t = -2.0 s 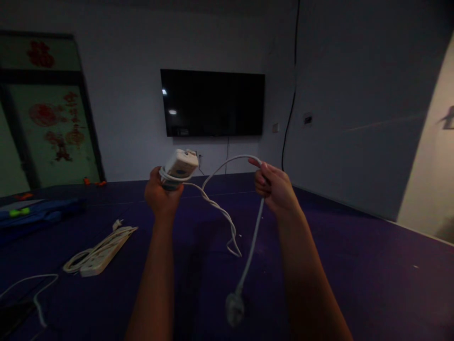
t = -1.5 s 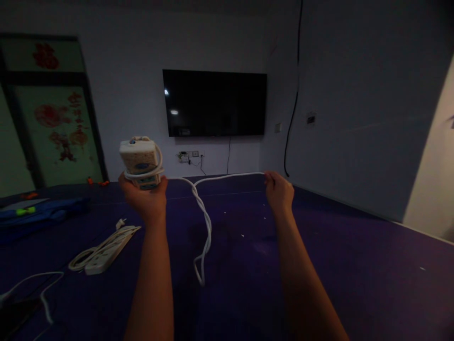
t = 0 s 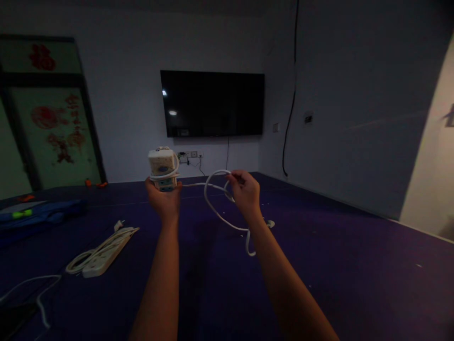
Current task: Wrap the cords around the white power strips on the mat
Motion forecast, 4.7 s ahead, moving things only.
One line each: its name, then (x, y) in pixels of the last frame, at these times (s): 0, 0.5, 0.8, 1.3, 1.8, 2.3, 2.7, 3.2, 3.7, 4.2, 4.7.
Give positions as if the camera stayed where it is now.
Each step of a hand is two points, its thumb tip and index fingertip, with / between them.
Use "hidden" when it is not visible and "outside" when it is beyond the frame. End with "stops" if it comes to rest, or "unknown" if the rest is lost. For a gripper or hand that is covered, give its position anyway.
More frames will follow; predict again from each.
white power strip with blue sockets and cord: (165, 175) (152, 175) (148, 174) (150, 176) (143, 175) (141, 175) (140, 174) (148, 176) (111, 187) (108, 190) (138, 180)
left hand: (181, 184)/(158, 177) (172, 182)/(145, 179) (172, 178)/(145, 176) (173, 177)/(145, 177) (168, 178)/(139, 177) (167, 176)/(138, 177) (165, 176)/(133, 176) (167, 183)/(138, 178) (140, 185)/(100, 191) unknown
right hand: (229, 176)/(228, 177) (283, 167)/(279, 173) (263, 180)/(266, 183) (236, 207)/(231, 198) (200, 241)/(206, 233) (203, 239)/(206, 230) (208, 209)/(211, 210) (266, 159)/(261, 169) (295, 171)/(293, 180) (294, 188)/(289, 189) (277, 200)/(279, 200)

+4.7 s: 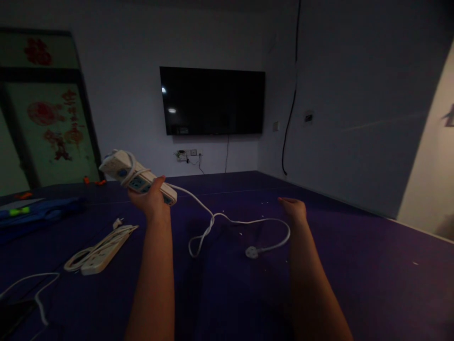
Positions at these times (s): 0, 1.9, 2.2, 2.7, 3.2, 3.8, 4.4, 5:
white power strip with blue sockets and cord: (137, 178) (80, 177) (105, 168) (105, 171) (111, 170) (114, 171) (131, 174) (174, 168)
left hand: (163, 177)/(137, 177) (124, 176)/(86, 175) (145, 171)/(107, 165) (143, 173)/(102, 168) (148, 172)/(110, 168) (147, 170)/(117, 168) (155, 172)/(133, 169) (193, 178)/(176, 167)
right hand: (277, 198)/(278, 199) (274, 209)/(272, 206) (254, 210)/(255, 207) (243, 248)/(241, 239) (251, 227)/(246, 220) (260, 254)/(251, 243) (254, 212)/(250, 206) (204, 173)/(196, 170)

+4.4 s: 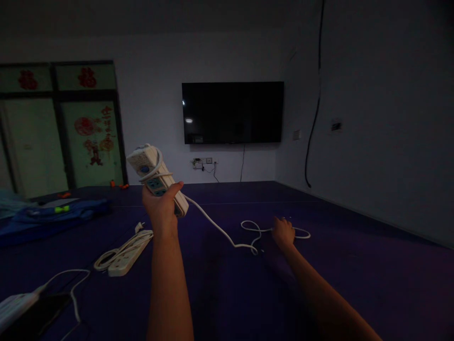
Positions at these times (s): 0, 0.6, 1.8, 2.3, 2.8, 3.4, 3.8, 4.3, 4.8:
white power strip with blue sockets and cord: (157, 181) (200, 178) (230, 183) (202, 186) (224, 211) (246, 231) (258, 232) (259, 230) (237, 195)
left hand: (182, 181)/(162, 177) (218, 188)/(202, 177) (247, 198)/(219, 166) (205, 195)/(188, 173) (222, 216)/(227, 208) (234, 234)/(249, 229) (266, 270)/(264, 231) (272, 267)/(265, 231) (255, 218)/(235, 182)
right hand: (276, 227)/(272, 220) (228, 183)/(219, 180) (246, 183)/(238, 182) (232, 208)/(229, 217) (236, 209)/(233, 209) (252, 215)/(255, 213) (259, 212)/(259, 206) (259, 208)/(258, 204) (246, 194)/(245, 201)

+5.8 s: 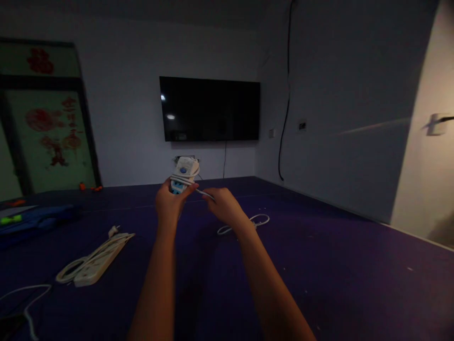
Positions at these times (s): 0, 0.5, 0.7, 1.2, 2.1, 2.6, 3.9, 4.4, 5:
white power strip with blue sockets and cord: (182, 183) (191, 190) (193, 192) (199, 191) (201, 195) (198, 195) (189, 208) (215, 218) (211, 207)
left hand: (196, 184)/(182, 181) (201, 186)/(176, 181) (199, 191)/(183, 176) (205, 192)/(189, 173) (203, 203)/(194, 179) (205, 201)/(192, 182) (201, 220)/(197, 209) (223, 247)/(222, 216) (217, 229)/(212, 185)
right hand: (204, 198)/(201, 201) (213, 196)/(211, 202) (216, 195)/(213, 200) (217, 197)/(214, 199) (211, 201)/(205, 196) (206, 203)/(204, 194) (224, 183)/(224, 181) (227, 187)/(227, 185) unknown

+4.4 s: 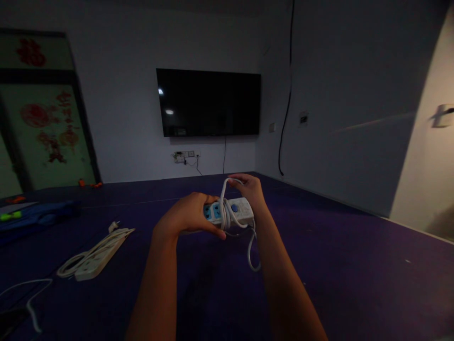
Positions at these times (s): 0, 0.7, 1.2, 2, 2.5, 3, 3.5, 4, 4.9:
white power strip with blue sockets and cord: (216, 212) (212, 201) (196, 184) (164, 182) (206, 188) (211, 192) (226, 205) (257, 244) (231, 206)
left hand: (225, 240)/(223, 210) (218, 223)/(212, 178) (211, 199)/(198, 172) (178, 179)/(160, 181) (215, 186)/(207, 190) (226, 205)/(213, 192) (231, 224)/(225, 209) (256, 276)/(246, 249) (240, 234)/(230, 183)

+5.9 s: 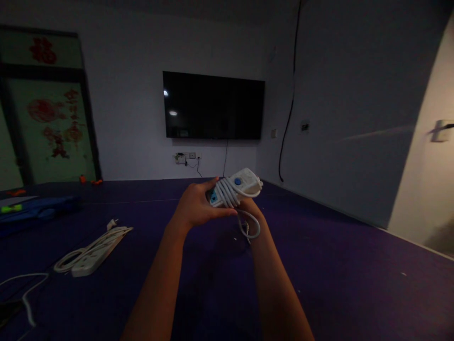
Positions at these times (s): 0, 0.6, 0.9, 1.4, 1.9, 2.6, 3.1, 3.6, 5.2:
white power strip with blue sockets and cord: (223, 192) (173, 177) (164, 179) (158, 175) (163, 186) (237, 226) (260, 248) (263, 245) (277, 230)
left hand: (236, 214)/(223, 182) (185, 181)/(173, 177) (178, 181)/(160, 179) (177, 176)/(155, 174) (177, 186)/(155, 188) (244, 214)/(238, 222) (280, 280)/(262, 246) (274, 271)/(257, 194) (283, 263)/(274, 214)
right hand: (227, 195)/(225, 195) (209, 225)/(204, 218) (210, 222)/(203, 220) (251, 189)/(248, 186) (242, 181)/(244, 183) (256, 167)/(255, 171) (312, 174)/(313, 176) (267, 177)/(268, 180) (248, 178)/(250, 185)

